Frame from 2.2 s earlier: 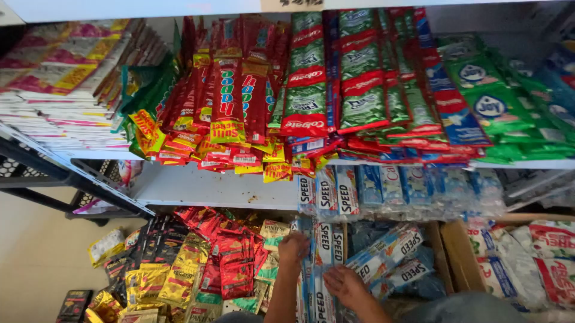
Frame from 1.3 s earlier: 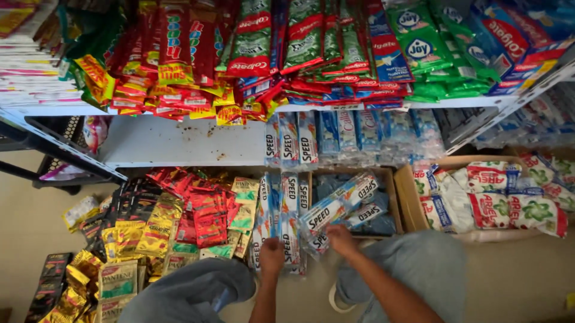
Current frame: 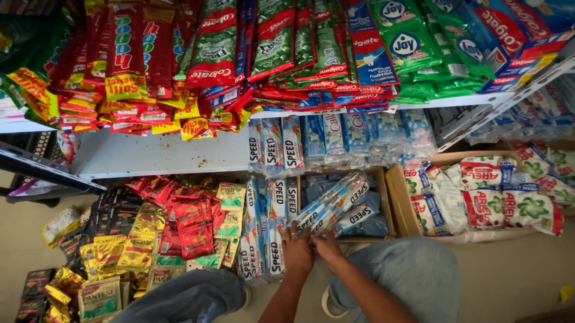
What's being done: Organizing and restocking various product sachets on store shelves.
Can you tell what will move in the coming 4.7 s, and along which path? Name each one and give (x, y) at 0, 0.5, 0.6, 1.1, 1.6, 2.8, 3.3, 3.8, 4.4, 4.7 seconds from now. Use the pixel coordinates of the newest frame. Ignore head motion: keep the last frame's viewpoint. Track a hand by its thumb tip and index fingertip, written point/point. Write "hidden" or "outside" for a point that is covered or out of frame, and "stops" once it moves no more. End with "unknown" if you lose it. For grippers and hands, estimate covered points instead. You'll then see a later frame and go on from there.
Speed detergent bar: (331, 205) (327, 204) (326, 204) (328, 203) (325, 205) (304, 219) (274, 179) (254, 155) stops
left hand: (311, 246)/(308, 226) (315, 251)/(312, 230) (316, 251)/(313, 230) (317, 246)/(311, 230) (319, 248)/(315, 236) (277, 263)/(283, 248) (268, 234)/(272, 218) (258, 191)/(259, 179) (248, 178)/(252, 169) (249, 172)/(253, 167)
right hand: (314, 235)/(316, 230) (314, 237)/(310, 235) (314, 237)/(311, 236) (315, 233)/(313, 236) (317, 230)/(315, 234) (337, 176)/(337, 171) (294, 163)/(293, 154) (270, 179)/(267, 173) (260, 171)/(257, 164) (266, 176)/(265, 171)

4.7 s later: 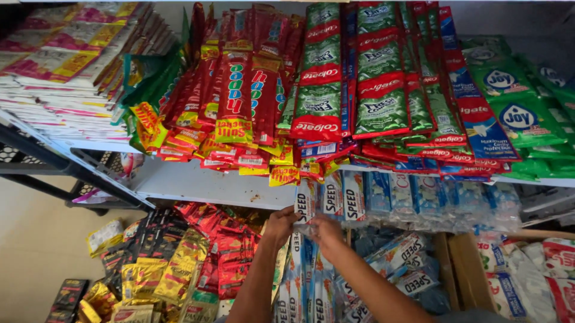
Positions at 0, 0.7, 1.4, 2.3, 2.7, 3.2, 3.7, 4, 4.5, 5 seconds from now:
left hand: (298, 213)/(301, 208) (311, 199)/(308, 194) (290, 188)/(268, 183) (301, 186)/(297, 136) (298, 186)/(296, 136) (299, 175)/(298, 126) (304, 167)/(297, 119) (302, 164)/(298, 118) (392, 176)/(427, 132) (398, 156)/(424, 97)
right hand: (314, 220)/(313, 214) (327, 206)/(316, 207) (320, 213)/(317, 209) (314, 174)/(298, 128) (313, 174)/(299, 128) (316, 149)/(299, 114) (319, 148)/(299, 109) (309, 174)/(301, 132) (397, 177)/(435, 139) (405, 157)/(428, 107)

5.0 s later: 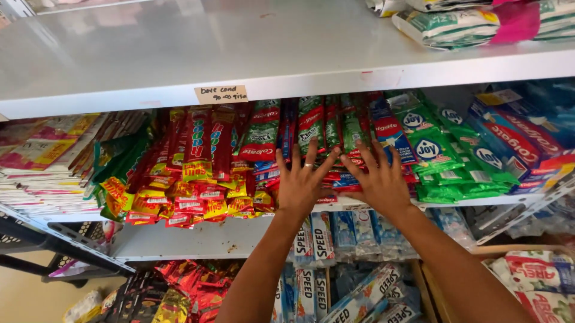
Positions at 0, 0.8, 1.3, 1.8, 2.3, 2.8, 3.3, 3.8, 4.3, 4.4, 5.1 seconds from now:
pile of red Hapee sachets: (199, 166) (193, 169) (198, 157) (196, 151) (202, 155) (204, 150) (196, 157) (207, 162) stops
stack of green-red Colgate sachets: (262, 139) (262, 139) (254, 126) (250, 123) (252, 124) (255, 121) (259, 126) stops
bunch of dark green sachets: (117, 175) (117, 175) (117, 175) (117, 175) (126, 163) (128, 155) (131, 170) stops
left hand: (336, 193)/(337, 146) (231, 224)/(210, 187) (230, 196)/(211, 163) (224, 200)/(205, 164) (196, 201)/(172, 164) (197, 187)/(171, 151) (246, 187)/(222, 153) (251, 185)/(227, 151) (256, 211)/(231, 183) (266, 240)/(244, 214) outside
right hand: (341, 192)/(343, 153) (247, 243)/(228, 197) (241, 202)/(226, 163) (241, 196)/(232, 156) (244, 195)/(234, 158) (243, 186)/(238, 148) (291, 193)/(291, 152) (294, 177)/(298, 143) (307, 211)/(306, 178) (316, 244)/(313, 213) outside/(370, 319)

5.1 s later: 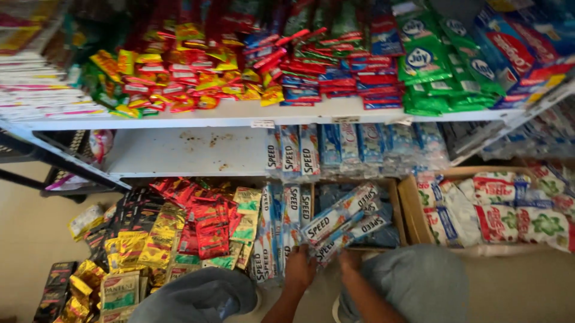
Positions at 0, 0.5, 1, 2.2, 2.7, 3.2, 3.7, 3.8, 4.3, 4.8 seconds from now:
Speed detergent bar: (340, 214) (356, 214) (344, 215) (322, 229) (310, 228) (284, 213) (266, 164) (266, 159) (272, 153) (277, 154)
left hand: (314, 260)/(308, 247) (321, 248)/(315, 235) (326, 245)/(319, 240) (293, 261)/(298, 249) (290, 264)/(298, 255) (281, 250)/(284, 245) (271, 200)/(272, 191) (269, 189)/(270, 181) (273, 173)/(273, 169) (280, 173)/(281, 171)
right hand: (343, 243)/(350, 240) (330, 248)/(325, 244) (330, 248)/(325, 246) (305, 257)/(307, 254) (314, 237)/(312, 237) (298, 227)/(294, 226) (281, 180)/(278, 174) (280, 178)/(277, 172) (283, 177)/(281, 178) (282, 182)/(286, 180)

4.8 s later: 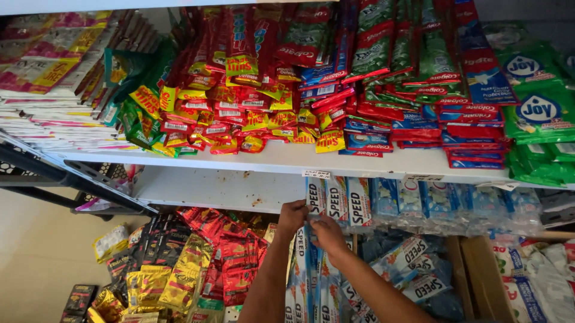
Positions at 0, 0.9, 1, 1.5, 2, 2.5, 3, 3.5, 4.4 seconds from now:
Speed detergent bar: (330, 289) (330, 289) (330, 289) (330, 289) (322, 299) (325, 309) (327, 307) (327, 313) (330, 319)
left hand: (310, 207)/(312, 204) (303, 258)/(304, 265) (298, 272)/(299, 280) (316, 291)/(308, 290) (317, 309)/(307, 305) (319, 315)/(305, 305) (329, 319)/(309, 304) (329, 322)/(316, 311) (328, 315)/(314, 308)
right hand: (313, 221)/(317, 216) (334, 277)/(329, 278) (336, 285)/(332, 288) (346, 286)/(347, 293) (350, 299)/(351, 302) (341, 309)/(338, 313) (338, 311)/(333, 319) outside/(326, 322) (332, 319)/outside

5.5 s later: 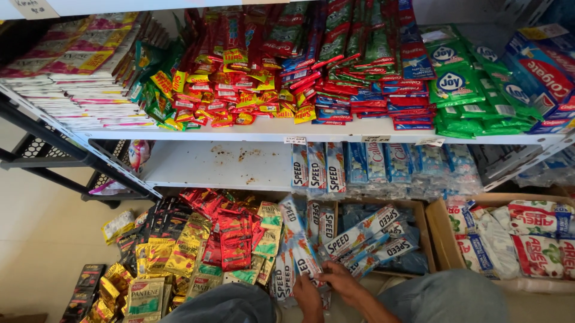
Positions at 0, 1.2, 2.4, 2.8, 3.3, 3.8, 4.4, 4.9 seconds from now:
Speed detergent bar: (300, 244) (308, 188) (300, 169) stops
left hand: (304, 273)/(311, 276) (309, 222)/(311, 214) (297, 179)/(299, 176) (300, 178)/(292, 174) (297, 189)/(275, 192) (291, 265)/(273, 266) (328, 282)/(323, 276) (339, 279)/(326, 271)
right hand: (316, 273)/(316, 272) (322, 221)/(317, 217) (318, 176)/(312, 184) (321, 175)/(312, 183) (326, 199)/(329, 195) (337, 248)/(335, 253) (347, 265)/(349, 265) (356, 271)/(362, 274)

